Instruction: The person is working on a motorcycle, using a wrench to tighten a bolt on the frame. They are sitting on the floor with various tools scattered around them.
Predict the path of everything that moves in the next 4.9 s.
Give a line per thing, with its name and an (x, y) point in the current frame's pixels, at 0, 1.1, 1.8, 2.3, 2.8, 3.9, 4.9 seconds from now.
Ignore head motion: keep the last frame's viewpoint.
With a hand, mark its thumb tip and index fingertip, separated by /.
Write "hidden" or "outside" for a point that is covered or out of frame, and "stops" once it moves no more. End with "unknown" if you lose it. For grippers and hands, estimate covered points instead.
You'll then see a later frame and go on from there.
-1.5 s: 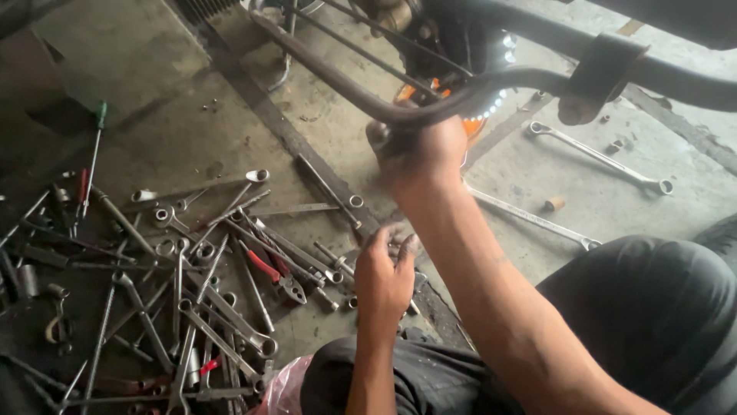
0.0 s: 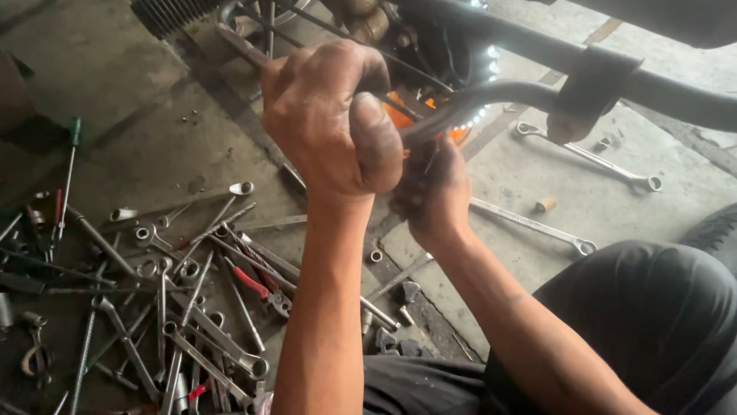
small silver open-end wrench: (431, 161) hidden (396, 240) (408, 233) (411, 171) (410, 162) (407, 177)
left hand: (376, 94)/(380, 85) (397, 90)/(400, 79) (383, 94)/(396, 76) (378, 101)/(385, 85) (393, 101)/(391, 84) (404, 102)/(395, 88) (406, 99)/(394, 89)
right hand: (443, 140)/(415, 162) (452, 93)/(427, 80) (400, 246)/(389, 237) (416, 218)/(404, 210) (432, 118)/(428, 134) (448, 119)/(427, 126) (440, 122)/(418, 129)

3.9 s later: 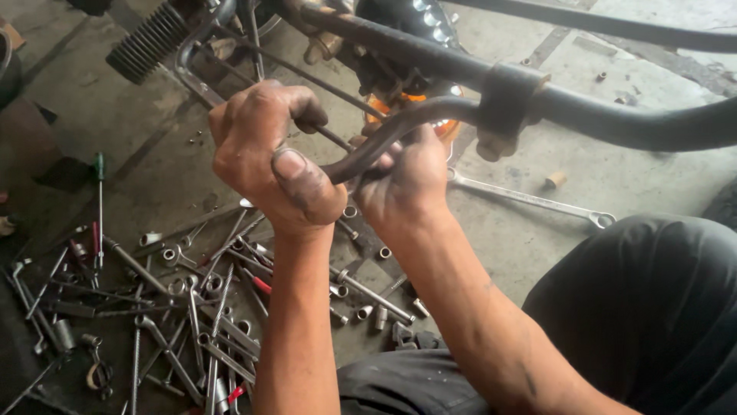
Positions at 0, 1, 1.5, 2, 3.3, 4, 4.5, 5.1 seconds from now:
small silver open-end wrench: (378, 165) (375, 181) (373, 189) hidden hidden (393, 179) hidden hidden
left hand: (291, 148)/(316, 113) (291, 146)/(314, 114) (303, 134)/(324, 114) (302, 131)/(322, 113) (319, 129)/(329, 115) (312, 135)/(323, 111) (312, 130)/(326, 112) (316, 136)/(319, 109)
right hand: (412, 114)/(388, 126) (399, 121)/(380, 130) (405, 122)/(401, 148) (421, 100)/(403, 122) (410, 100)/(400, 120) (403, 155)/(393, 182) (402, 91)/(398, 112) (396, 127)/(379, 134)

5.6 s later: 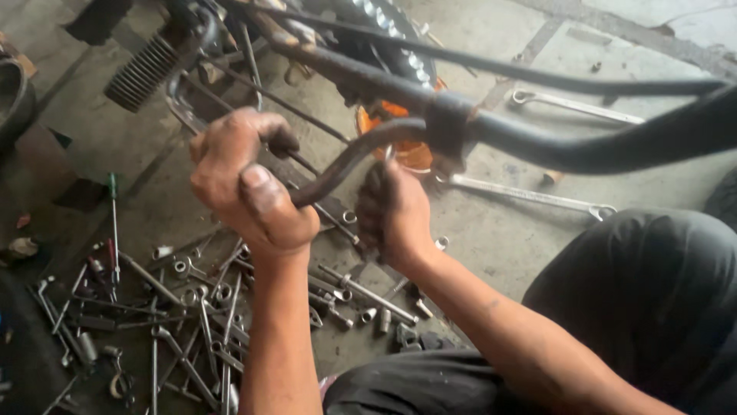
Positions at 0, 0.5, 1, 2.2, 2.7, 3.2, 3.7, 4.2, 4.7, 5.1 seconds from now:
small silver open-end wrench: (387, 175) (352, 188) hidden (352, 175) (354, 179) (356, 184) (358, 188) (352, 184) (346, 179) (342, 174)
left hand: (264, 162)/(290, 137) (271, 161)/(295, 134) (275, 171)/(298, 140) (250, 172)/(283, 140) (262, 163)/(286, 139) (253, 169)/(282, 139) (248, 169)/(282, 138) (248, 169)/(285, 137) (253, 168)/(279, 138) (256, 172)/(283, 138)
right hand: (396, 160)/(389, 196) (396, 120)/(374, 138) (401, 185)/(397, 209) (389, 115)/(380, 138) (407, 91)/(390, 114) (396, 147)/(380, 164) (381, 138)/(378, 161) (389, 106)/(369, 123) (383, 116)/(375, 145) (386, 119)/(366, 148)

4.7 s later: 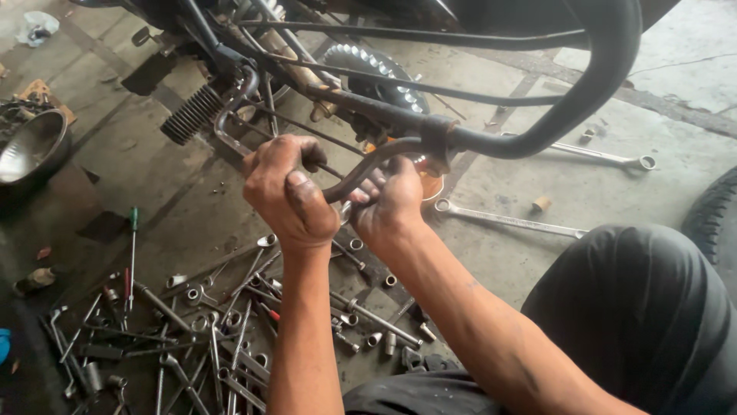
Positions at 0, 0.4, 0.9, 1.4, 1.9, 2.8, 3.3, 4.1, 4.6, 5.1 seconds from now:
small silver open-end wrench: (362, 194) (357, 190) (366, 190) (376, 189) (385, 189) (364, 190) (366, 166) (390, 272) (399, 270) (359, 207)
right hand: (392, 142)/(386, 165) (394, 146)/(378, 168) (396, 126)/(383, 140) (387, 162)/(388, 171) (390, 167)/(386, 192) (410, 144)/(390, 159) (401, 131)/(382, 138) (390, 267)/(378, 258) (402, 261)/(391, 260) (376, 177)/(354, 182)

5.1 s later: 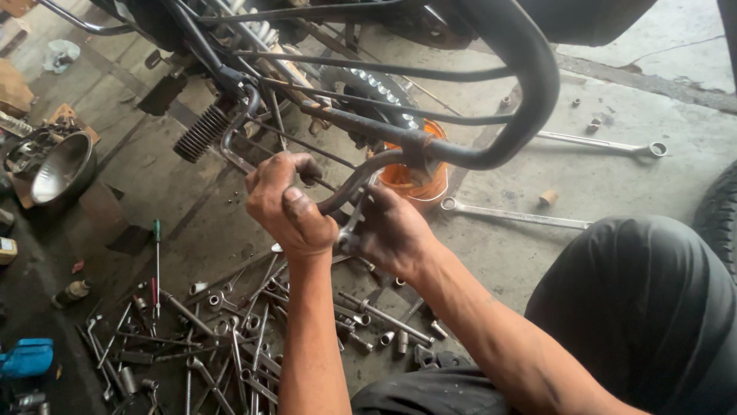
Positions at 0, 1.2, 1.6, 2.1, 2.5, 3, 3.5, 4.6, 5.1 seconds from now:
small silver open-end wrench: (357, 216) (359, 161) (382, 200) (382, 202) (381, 204) (363, 206) hidden (362, 212) (355, 181)
right hand: (372, 186)/(351, 191) (396, 153)/(378, 152) (407, 155)/(406, 172) (391, 170)/(386, 155) (383, 195)/(380, 209) (384, 168)/(380, 185) (390, 154)/(369, 155) (382, 172)/(376, 188) (387, 156)/(371, 163)

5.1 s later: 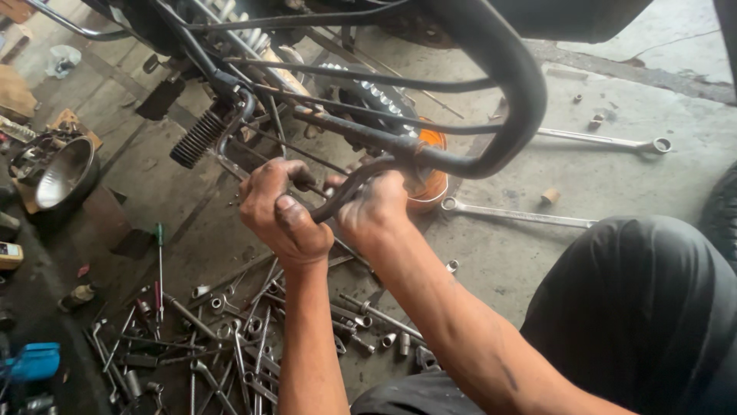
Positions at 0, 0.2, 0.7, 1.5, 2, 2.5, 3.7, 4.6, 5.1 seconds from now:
small silver open-end wrench: (350, 182) (347, 171) (355, 182) (388, 204) (353, 209) (350, 171) (353, 202) (357, 195) hidden
right hand: (382, 155)/(365, 163) (377, 143)/(369, 150) (391, 151)/(373, 156) (392, 190)/(389, 213) (377, 164)/(371, 182) (385, 135)/(369, 143) (389, 160)/(375, 177) (396, 154)/(379, 159) (391, 166)/(382, 165)

